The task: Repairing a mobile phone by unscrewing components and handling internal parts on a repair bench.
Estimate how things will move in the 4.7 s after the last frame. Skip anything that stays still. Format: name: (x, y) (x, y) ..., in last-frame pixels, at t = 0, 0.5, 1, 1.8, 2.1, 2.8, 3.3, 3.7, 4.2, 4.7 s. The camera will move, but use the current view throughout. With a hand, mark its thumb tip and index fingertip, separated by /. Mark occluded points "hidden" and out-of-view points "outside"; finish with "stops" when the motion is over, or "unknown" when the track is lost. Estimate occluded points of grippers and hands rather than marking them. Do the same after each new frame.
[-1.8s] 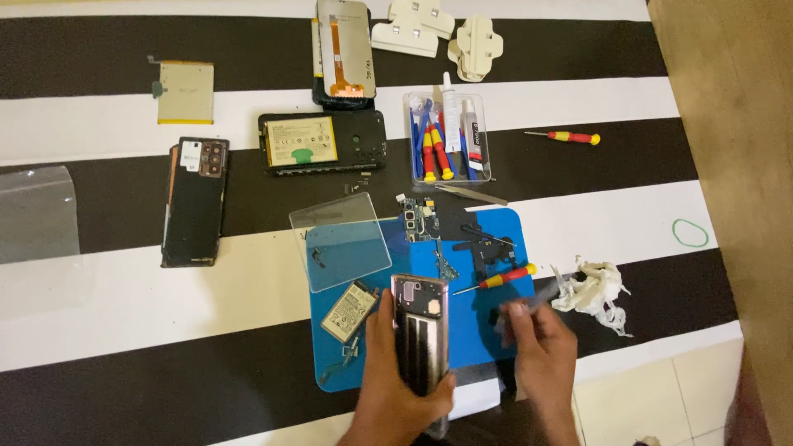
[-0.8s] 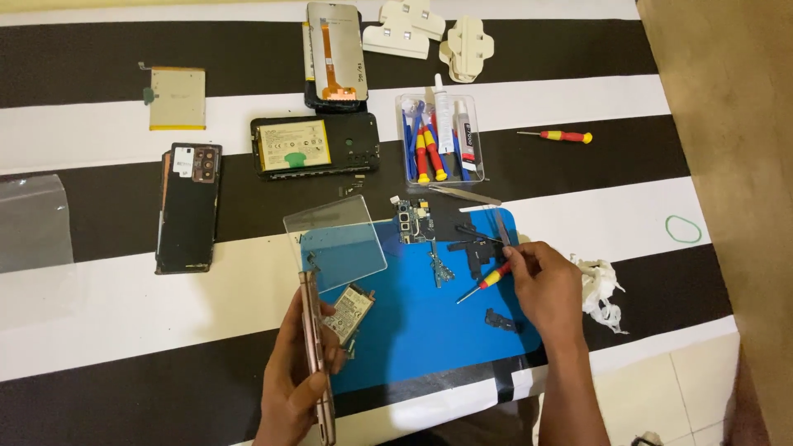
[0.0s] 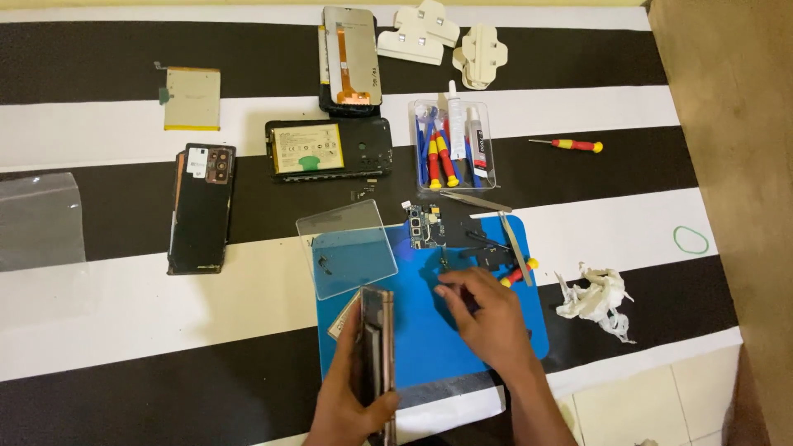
opened bronze phone chassis: (377, 362) (432, 344) (424, 332) (470, 331) (470, 332) (436, 340) (434, 331) (432, 324) (432, 324) (431, 318)
small silver phone battery: (343, 320) (343, 320) (343, 320) (361, 321) (359, 323) (359, 314) stops
SIM card tray: (358, 358) (358, 358) (358, 358) (358, 358) (358, 358) (358, 358) (358, 358) (355, 359) (369, 372) (470, 330)
left hand: (401, 385)/(359, 305) (459, 377)/(390, 292) (458, 364)/(386, 292) (369, 352)/(347, 304) (361, 344)/(340, 301) (344, 356)/(332, 326) (349, 372)/(344, 356) (344, 365)/(340, 357) (347, 360)/(342, 344) (459, 344)/(412, 284)
right hand: (440, 294)/(439, 280) (470, 336)/(465, 325) (450, 338)/(439, 329) (496, 328)/(487, 318) (498, 328)/(488, 322) (459, 331)/(451, 327) (452, 325)/(454, 309) (361, 373)/(359, 353) (379, 369)/(382, 370) (465, 332)/(461, 332)

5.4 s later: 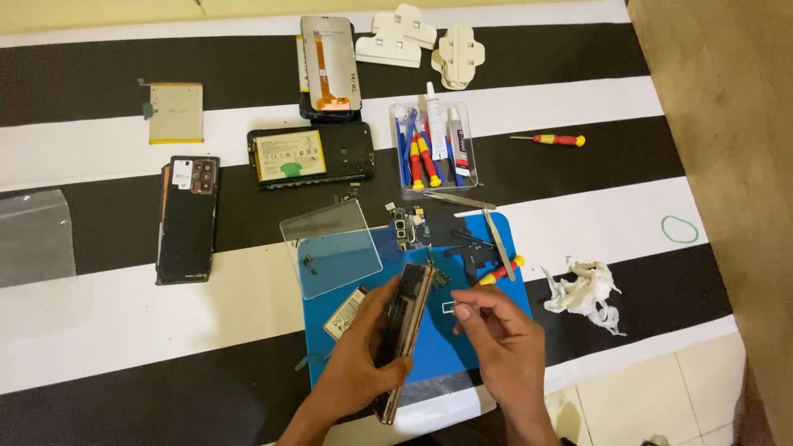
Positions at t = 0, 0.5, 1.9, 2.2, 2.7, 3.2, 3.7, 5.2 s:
opened bronze phone chassis: (406, 337) (401, 331) (362, 295) (362, 295) (368, 295) (364, 287) (366, 282) (366, 280)
SIM card tray: (450, 306) (437, 313) (421, 343) (421, 343) (420, 341) (418, 333) (422, 332) (424, 330)
left hand: (414, 355)/(400, 276) (412, 347)/(390, 271) (399, 305)/(311, 258) (400, 305)/(313, 258) (405, 304)/(317, 257) (403, 299)/(316, 254) (407, 294)/(318, 251) (406, 291)/(315, 252)
right hand: (458, 310)/(453, 296) (446, 316)/(443, 300) (434, 344)/(426, 335) (433, 344)/(426, 336) (430, 345)/(422, 340) (426, 348)/(414, 331) (432, 344)/(424, 326) (431, 348)/(430, 333)

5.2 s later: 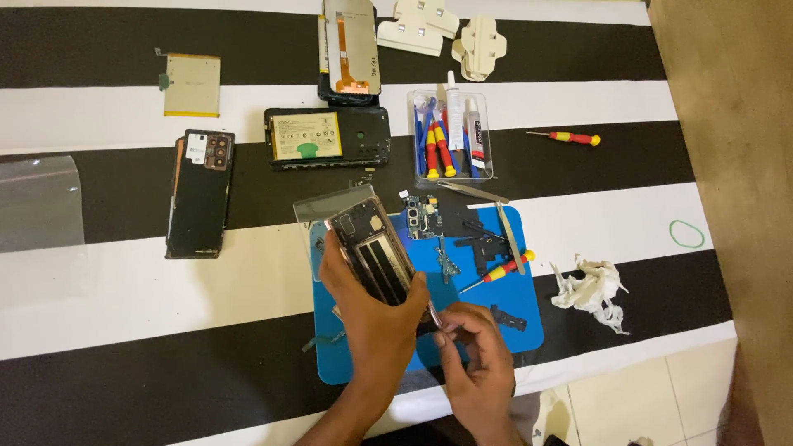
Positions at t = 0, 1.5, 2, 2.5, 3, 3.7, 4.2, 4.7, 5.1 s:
opened bronze phone chassis: (382, 264) (413, 288) (422, 297) (435, 300) (439, 292) (426, 282) stops
small silver phone battery: hidden (360, 310) (360, 310) (360, 310) (360, 310) (360, 310) (375, 301) (367, 297) (367, 297)
left hand: (420, 277)/(331, 233) (416, 316)/(367, 244) (426, 328)/(387, 256) (432, 330)/(403, 265) (432, 321)/(406, 256) (416, 309)/(394, 252) (366, 322)/(363, 281) (389, 356)/(395, 315) (397, 365)/(413, 329)
right hand: (442, 335)/(441, 320) (443, 345)/(449, 335) (445, 351)/(450, 345) (456, 358)/(461, 350) (451, 364)/(463, 357) (445, 338)/(447, 327) (445, 335)/(451, 326) (444, 338)/(449, 329) (443, 341)/(450, 333)

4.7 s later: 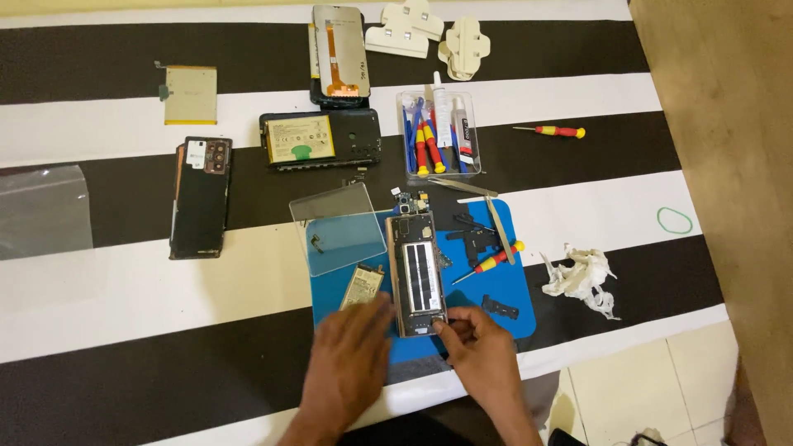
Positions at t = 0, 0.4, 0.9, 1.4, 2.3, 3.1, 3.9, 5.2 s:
left hand: (386, 346)/(391, 307) (394, 355)/(408, 320) (395, 358)/(410, 321) (396, 358)/(406, 322) (389, 352)/(406, 321) (389, 354)/(407, 321) (392, 354)/(409, 318) (406, 357)/(412, 321)
right hand: (438, 327)/(443, 319) (437, 330)/(445, 322) (445, 332)/(443, 321) (445, 337)/(447, 325) (434, 343)/(437, 330) (437, 341)/(440, 328) (438, 338)/(438, 325) (413, 265)/(409, 250)

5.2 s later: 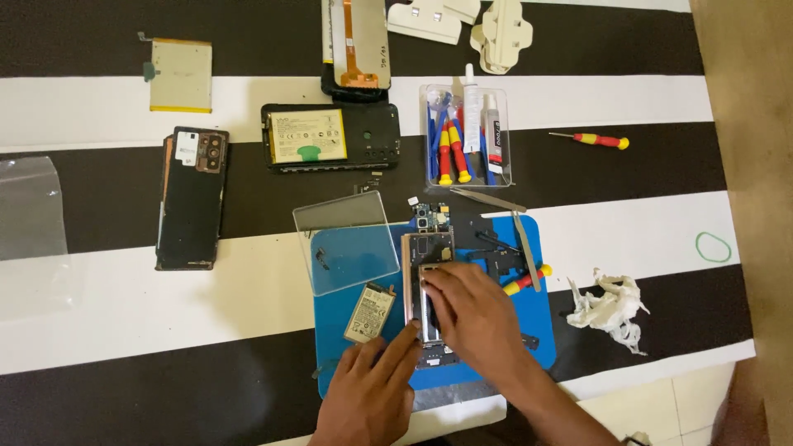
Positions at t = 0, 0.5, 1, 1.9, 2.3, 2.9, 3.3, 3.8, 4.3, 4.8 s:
left hand: (412, 382)/(421, 344) (410, 382)/(421, 344) (411, 380)/(421, 338) (407, 382)/(423, 343) (408, 385)/(424, 343) (405, 378)/(421, 341) (407, 385)/(427, 348) (408, 387)/(426, 346) (400, 369)/(418, 333) (393, 362)/(411, 330)
right hand: (428, 290)/(424, 273) (433, 306)/(429, 294) (448, 358)/(446, 346) (457, 353)/(452, 352) (482, 351)/(478, 339) (445, 374)/(449, 360) (448, 368)/(451, 358) (449, 368)/(449, 353) (452, 377)/(455, 361) (462, 378)/(461, 361)

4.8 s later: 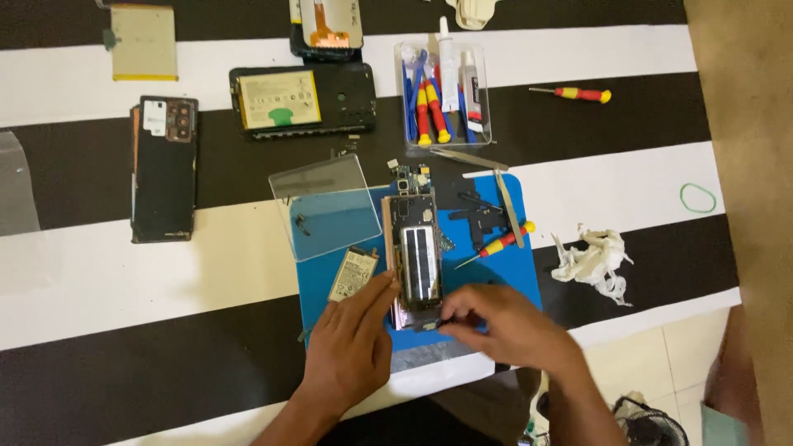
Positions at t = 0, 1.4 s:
small black speaker module: (429, 323) (480, 267)
right hand: (450, 335)/(448, 318) (480, 284)/(490, 276)

